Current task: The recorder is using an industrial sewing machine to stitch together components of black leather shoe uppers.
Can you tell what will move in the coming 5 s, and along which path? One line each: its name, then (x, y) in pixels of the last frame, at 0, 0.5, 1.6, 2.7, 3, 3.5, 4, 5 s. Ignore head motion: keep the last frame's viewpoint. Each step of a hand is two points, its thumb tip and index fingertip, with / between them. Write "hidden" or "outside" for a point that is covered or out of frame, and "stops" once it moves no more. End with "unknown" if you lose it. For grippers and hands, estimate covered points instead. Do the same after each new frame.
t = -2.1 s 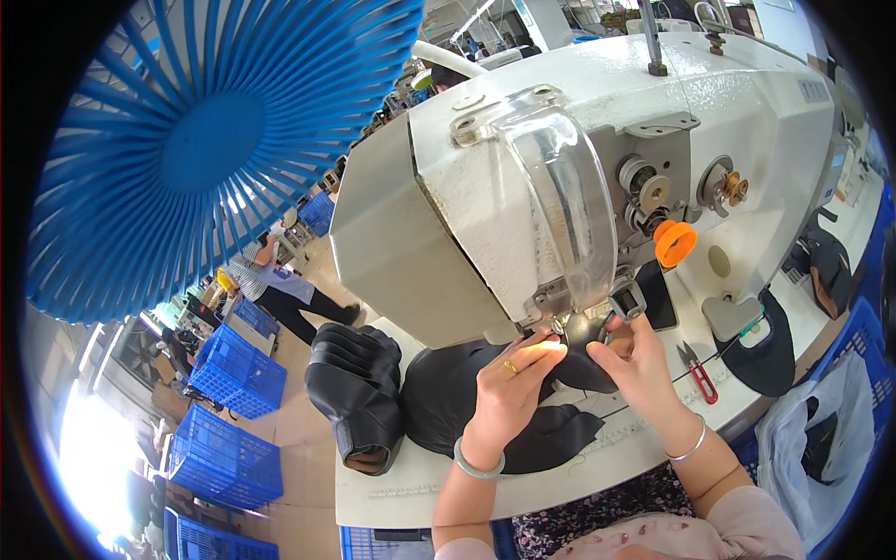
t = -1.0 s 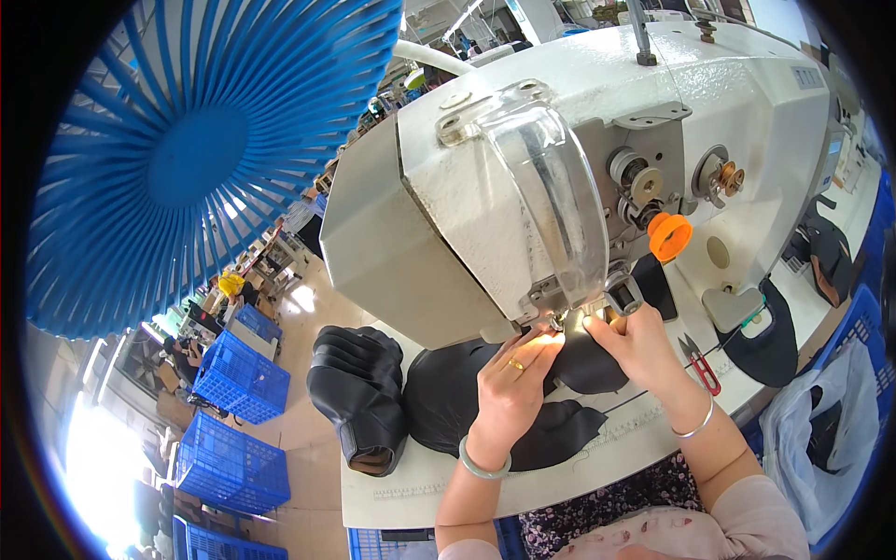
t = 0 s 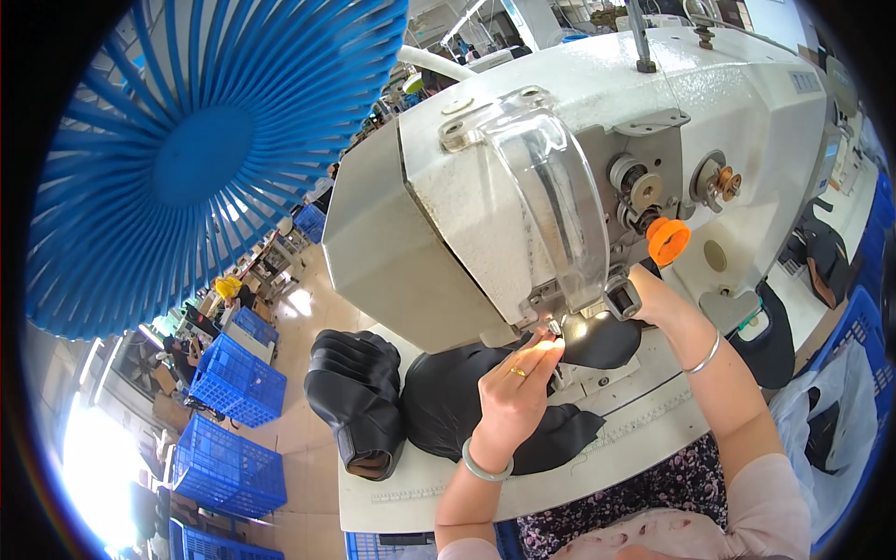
black leather shoe upper with tan lining: (599, 340) (595, 341) (592, 331) (589, 322) (586, 318) (633, 281) (610, 403) (559, 447)
left hand: (543, 365)/(556, 347) (541, 364)/(557, 346) (544, 356)/(558, 341) (544, 348)/(554, 341) (540, 349)/(547, 343) (538, 369)/(548, 361) (596, 470)/(589, 406) (554, 458)/(546, 441)
right hand: (595, 299)/(606, 301) (596, 312)/(607, 306) (585, 298)/(602, 293) (588, 279)/(580, 247) (587, 280)/(573, 250) (618, 275)/(620, 274) (685, 444)/(685, 429) (599, 446)/(595, 434)

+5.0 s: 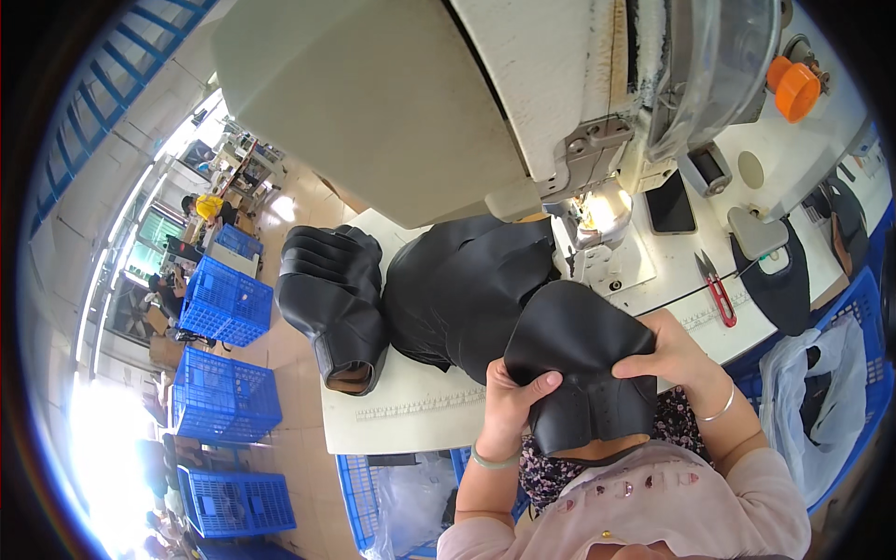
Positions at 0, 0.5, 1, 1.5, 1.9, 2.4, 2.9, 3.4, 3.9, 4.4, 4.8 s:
black leather shoe upper with tan lining: (582, 371) (565, 354) (567, 356) (524, 395) (484, 385) (342, 357) (352, 332) (335, 333) stops
black leather heel piece: (848, 224) (848, 224) (848, 224) (848, 224) (848, 224) (848, 224) (848, 224) (847, 224) (778, 283) (656, 328) (641, 265)
black leather vamp piece: (476, 305) (476, 305) (476, 305) (476, 305) (476, 305) (476, 305) (476, 305) (476, 305) (476, 305) (476, 305) (522, 331)
left hand: (560, 375)/(551, 354) (564, 419)/(576, 399) (574, 421)/(585, 407) (520, 410)/(502, 383) (461, 409)/(455, 384) (349, 403)/(347, 365) (351, 395)/(346, 346) (418, 365)/(438, 337) (554, 378)/(564, 335) (628, 364)/(638, 345) (533, 291)/(536, 253)
right hand: (612, 365)/(606, 349) (590, 340)/(582, 345) (590, 336)/(582, 338) (616, 333)/(567, 346) (615, 357)/(579, 349) (680, 323)/(669, 326) (791, 270)/(785, 269) (822, 249)/(830, 245) (767, 324)/(770, 328) (671, 330)/(657, 278) (676, 275)/(644, 249)

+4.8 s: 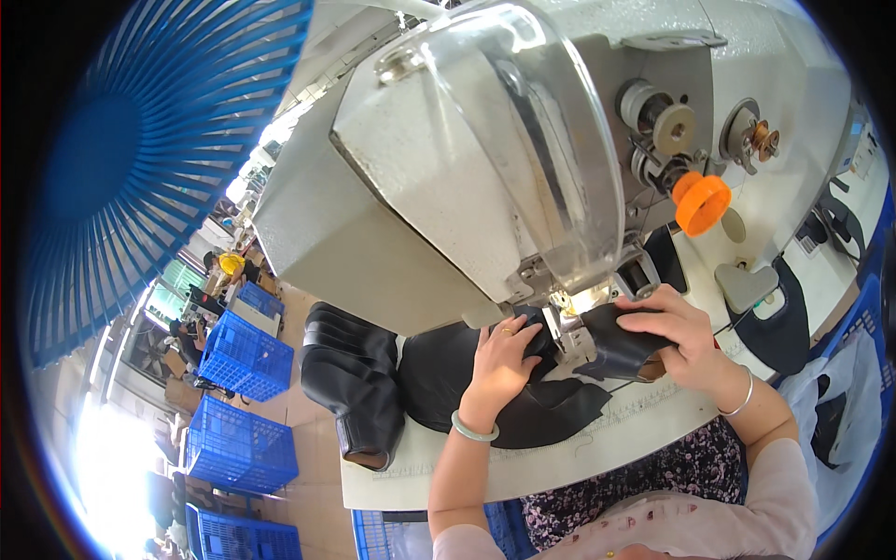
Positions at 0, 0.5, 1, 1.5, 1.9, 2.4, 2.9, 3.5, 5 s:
black leather heel piece: (620, 340) (603, 326) (609, 326) (611, 325) (608, 322) (616, 315) (615, 313) (605, 312) (586, 333)
black leather vamp piece: (518, 403) (551, 403) (557, 402) (567, 398) (569, 406) stops
left hand: (535, 363)/(537, 328) (546, 380)/(560, 334) (554, 371)/(565, 323) (556, 364)/(570, 322) (553, 363)/(569, 321) (542, 356)/(559, 319) (541, 355)/(567, 321) (542, 352)/(559, 320) (548, 347)/(556, 317)
right hand: (660, 342)/(624, 325) (625, 329)/(597, 322) (626, 327)/(598, 321) (631, 316)/(599, 310) (629, 316)/(598, 308) (591, 346)/(608, 363) (595, 332)/(601, 385) (592, 309)/(601, 361) (586, 301)/(615, 305)

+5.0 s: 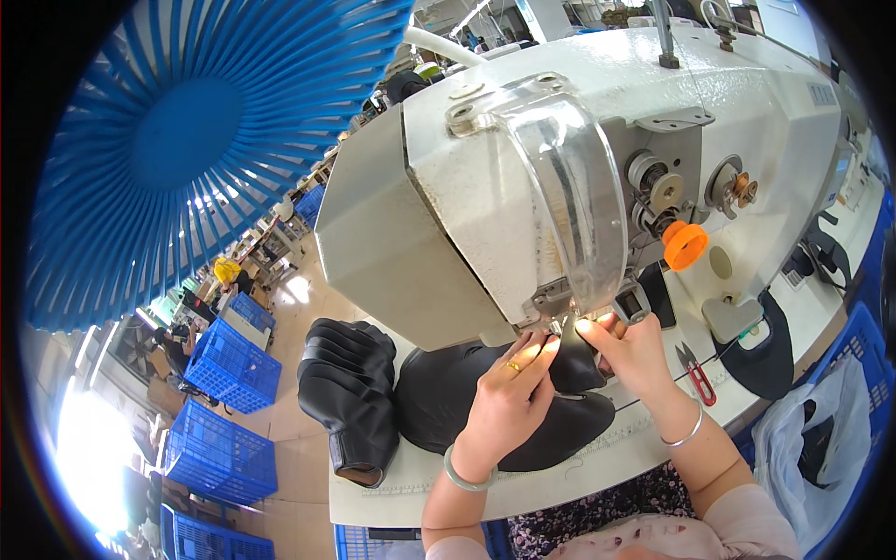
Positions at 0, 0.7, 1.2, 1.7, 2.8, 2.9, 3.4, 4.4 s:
black leather heel piece: (582, 357) (589, 349) (590, 345) (598, 360) (600, 357) (600, 357) (602, 353) (605, 343)
black leather vamp piece: (563, 427) (581, 414) (566, 408) (576, 432) (586, 413) (582, 412) (598, 408) (608, 400)
left hand: (545, 372)/(554, 344) (560, 367)/(557, 341) (528, 383)/(532, 371) (603, 387)/(596, 354) (525, 399)/(530, 381) (520, 379)/(546, 351) (550, 393)/(569, 353) (537, 388)/(567, 349)
right hand: (582, 330)/(608, 335) (590, 324)/(603, 303) (617, 314)/(616, 316) (610, 340)/(613, 328) (597, 337)/(610, 337) (599, 335)/(612, 338) (598, 332)/(609, 337) (601, 312)/(616, 315)

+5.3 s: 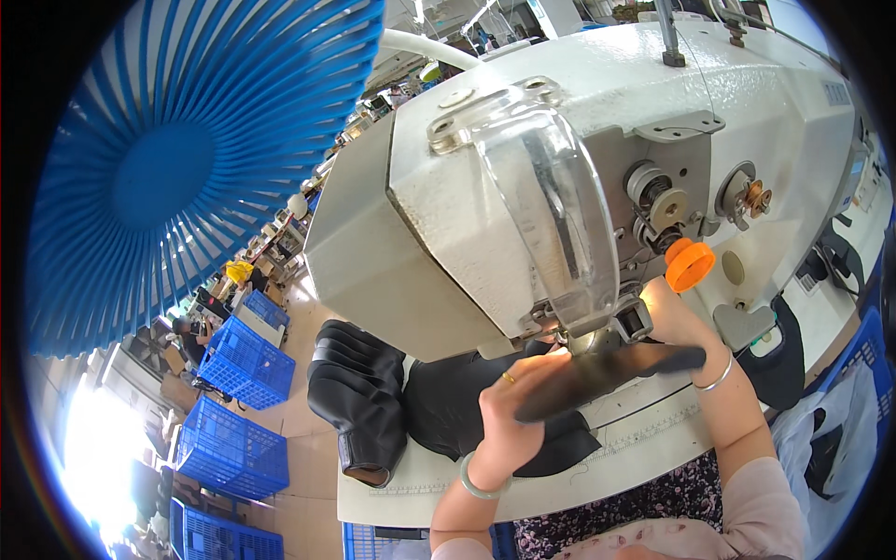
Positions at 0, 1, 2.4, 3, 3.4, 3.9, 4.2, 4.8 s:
black leather heel piece: (602, 337) (614, 334) (620, 351) (613, 356) (607, 357) stops
black leather vamp piece: (595, 375) (619, 392) (584, 406) (596, 406) stops
left hand: (562, 397)/(566, 359) (561, 395)/(577, 357) (525, 387)/(564, 351) (570, 411)/(582, 352) (551, 415)/(577, 363) (540, 406)/(572, 360) (548, 407)/(575, 358) (533, 418)/(572, 364)
right hand: (613, 313)/(620, 306) (612, 300)/(620, 292) (619, 308)/(626, 314) (618, 320)/(631, 330) stops

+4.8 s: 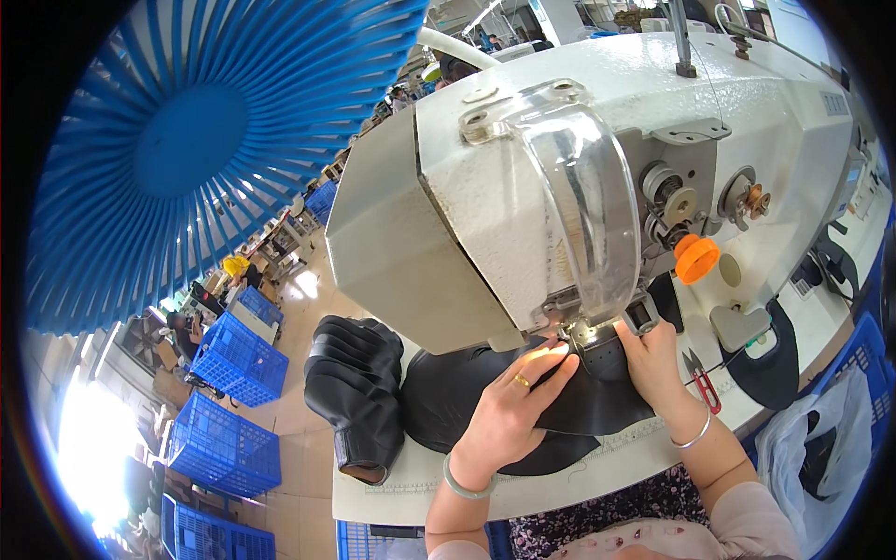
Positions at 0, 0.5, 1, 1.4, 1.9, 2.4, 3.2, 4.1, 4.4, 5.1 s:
black leather heel piece: (605, 354) (603, 349) (604, 348) (608, 349) (607, 348) (609, 341) (612, 328) (610, 329) (613, 325) (608, 334)
black leather vamp piece: (591, 405) (587, 393) (590, 390) (596, 391) (600, 388) (601, 380) (593, 354) (597, 364) (601, 363) (595, 369)
left hand: (533, 414)/(574, 361) (531, 401)/(571, 353) (532, 401)/(573, 353) (546, 406)/(577, 357) (546, 411)/(577, 360) (543, 404)/(574, 356) (555, 385)/(558, 349) (553, 388)/(573, 351) (566, 384)/(581, 346) (559, 392)/(581, 354)
right hand: (615, 315)/(625, 327) (614, 309)/(622, 316) (614, 305)/(621, 317) (605, 329)/(615, 320) (611, 319)/(628, 344) (612, 316)/(633, 331) (611, 309)/(636, 314) (612, 303)/(626, 305) (619, 305)/(629, 303) (611, 301)/(618, 294)

